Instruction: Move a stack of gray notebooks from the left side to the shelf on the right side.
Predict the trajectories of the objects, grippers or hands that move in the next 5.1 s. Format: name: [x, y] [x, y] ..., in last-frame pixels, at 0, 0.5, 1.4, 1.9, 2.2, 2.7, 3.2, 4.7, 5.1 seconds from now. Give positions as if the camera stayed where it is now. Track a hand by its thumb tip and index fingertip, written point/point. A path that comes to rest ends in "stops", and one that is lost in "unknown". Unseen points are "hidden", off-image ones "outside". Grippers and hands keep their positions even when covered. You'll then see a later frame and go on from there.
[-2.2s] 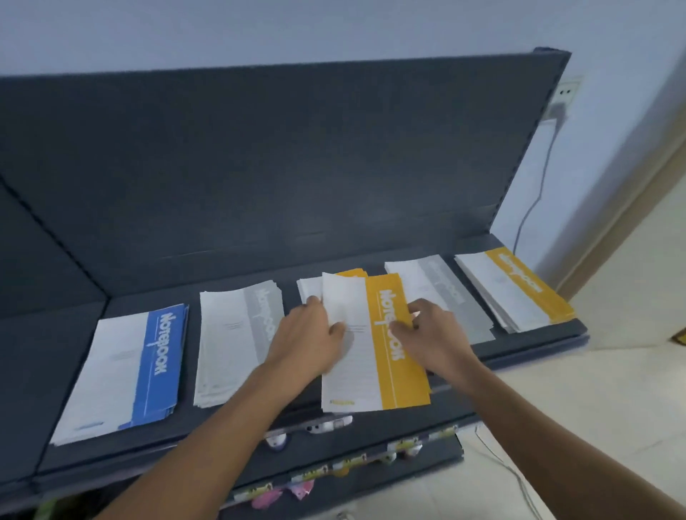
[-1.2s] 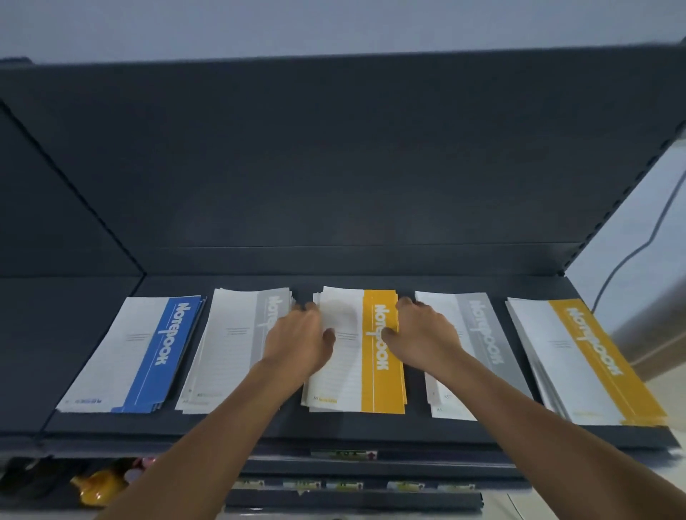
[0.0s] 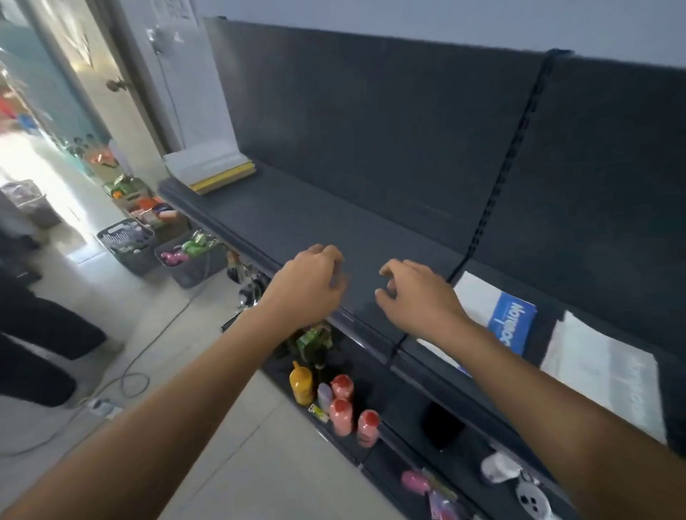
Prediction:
left hand: [344, 273]/[340, 263] [212, 234]/[212, 233] [150, 171]/[152, 171] [135, 142]/[143, 142] [143, 138]/[151, 138] [182, 136]/[191, 134] [200, 147]/[198, 146] [205, 139]/[208, 137] [217, 147]/[224, 144]
right hand: [377, 285]/[381, 271] [246, 230]/[252, 221] [190, 166]/[195, 163] [186, 150]/[194, 151] [189, 147]/[200, 150] [212, 147]/[224, 149] [216, 164]/[219, 173] [220, 148]/[231, 154] [222, 163]/[223, 175]

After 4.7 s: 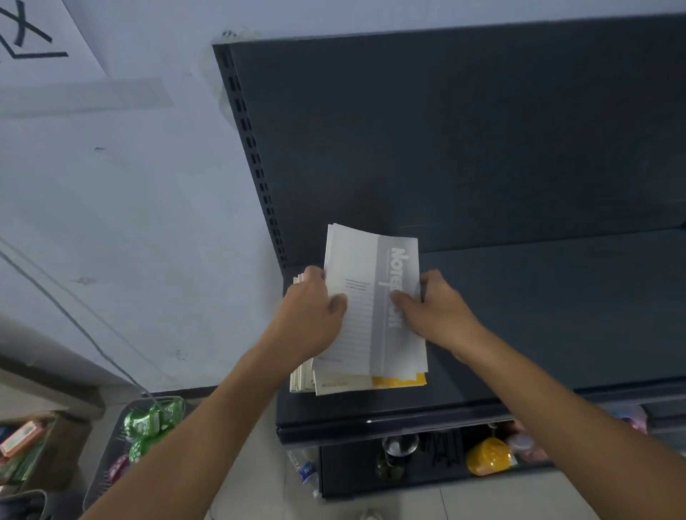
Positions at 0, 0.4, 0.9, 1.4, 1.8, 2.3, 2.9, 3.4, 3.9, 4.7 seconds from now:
stack of gray notebooks: [371, 302] [439, 325] [662, 343] outside outside outside outside outside outside outside
left hand: [339, 289]/[326, 282] [407, 289]/[394, 275] [621, 305]/[604, 298] outside outside outside outside outside outside outside
right hand: [395, 287]/[411, 283] [470, 310]/[481, 326] [685, 329]/outside outside outside outside outside outside outside outside

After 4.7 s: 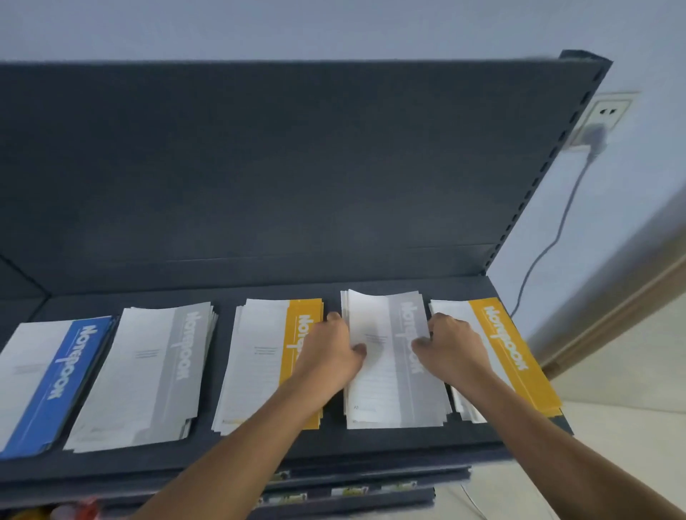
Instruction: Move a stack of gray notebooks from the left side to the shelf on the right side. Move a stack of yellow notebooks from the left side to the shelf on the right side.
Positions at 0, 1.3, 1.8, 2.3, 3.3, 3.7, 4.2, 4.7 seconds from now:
stack of gray notebooks: [392, 359] [328, 357] stops
left hand: [362, 337]/[342, 330] outside outside outside outside outside outside outside
right hand: [428, 341]/[436, 345] [9, 390]/[22, 371] outside outside outside outside outside outside

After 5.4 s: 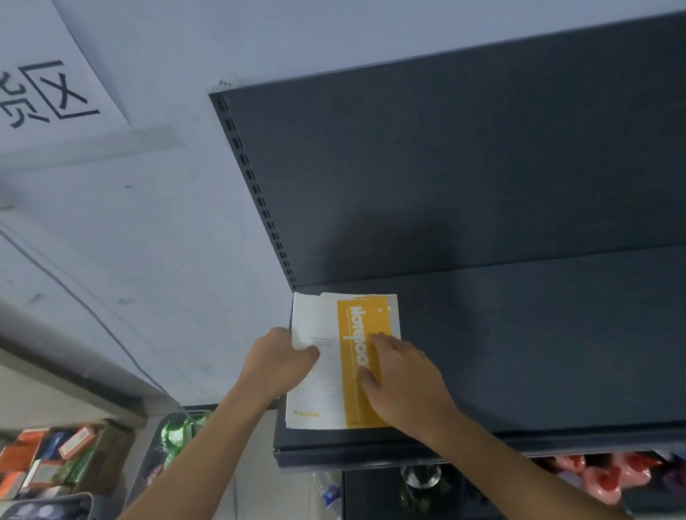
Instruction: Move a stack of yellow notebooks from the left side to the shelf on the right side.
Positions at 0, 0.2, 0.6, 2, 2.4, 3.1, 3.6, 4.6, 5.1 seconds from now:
stack of yellow notebooks: [342, 360] [340, 362] [335, 364] [482, 348] outside outside outside outside outside
left hand: [309, 346]/[297, 355] [305, 348]/[294, 355] [302, 349]/[284, 356] [438, 311]/[426, 326] [667, 324]/[642, 341] outside outside outside outside
right hand: [360, 360]/[364, 336] [366, 354]/[367, 327] [383, 352]/[400, 345] [521, 331]/[519, 350] outside outside outside outside outside

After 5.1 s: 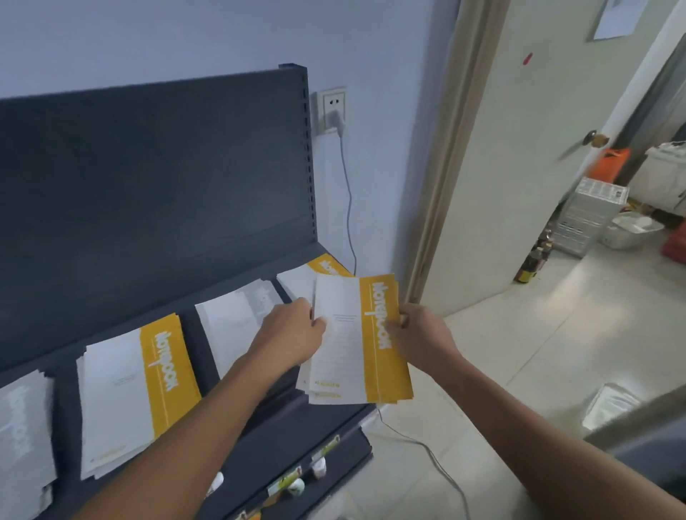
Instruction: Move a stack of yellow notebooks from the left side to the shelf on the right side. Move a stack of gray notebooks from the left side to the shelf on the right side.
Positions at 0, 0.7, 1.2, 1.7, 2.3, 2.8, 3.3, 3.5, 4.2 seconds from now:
stack of yellow notebooks: [357, 339] [337, 281] [341, 283] [329, 277] [329, 277] hidden hidden hidden hidden
left hand: [319, 314]/[307, 327] [301, 284]/[296, 295] [305, 285]/[299, 291] [273, 281]/[261, 283] [4, 438]/[5, 447] outside unknown
right hand: [391, 319]/[391, 324] [348, 263]/[339, 260] [347, 270]/[349, 269] [311, 268]/[315, 265] [105, 365]/[105, 354] outside unknown

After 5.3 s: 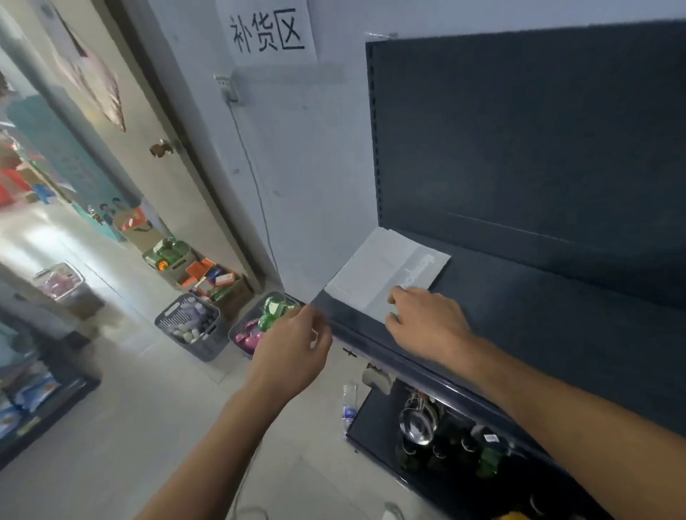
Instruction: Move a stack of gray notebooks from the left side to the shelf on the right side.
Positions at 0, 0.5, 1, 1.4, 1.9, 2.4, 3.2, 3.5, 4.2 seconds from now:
stack of gray notebooks: [387, 272] [387, 272] [377, 279] [360, 279] [351, 278] [340, 268] [454, 296] [541, 341] outside
left hand: [328, 324]/[329, 320] [352, 256]/[353, 251] [370, 251]/[356, 248] [355, 252]/[340, 253] [343, 254]/[327, 252] [327, 242]/[321, 247] [445, 253]/[434, 254] [533, 289]/[512, 286] outside
right hand: [390, 306]/[392, 300] [412, 267]/[421, 268] [390, 274]/[410, 265] [371, 277]/[396, 259] [360, 278]/[379, 261] [375, 277]/[390, 260] [481, 289]/[488, 304] [586, 345]/[605, 358] outside

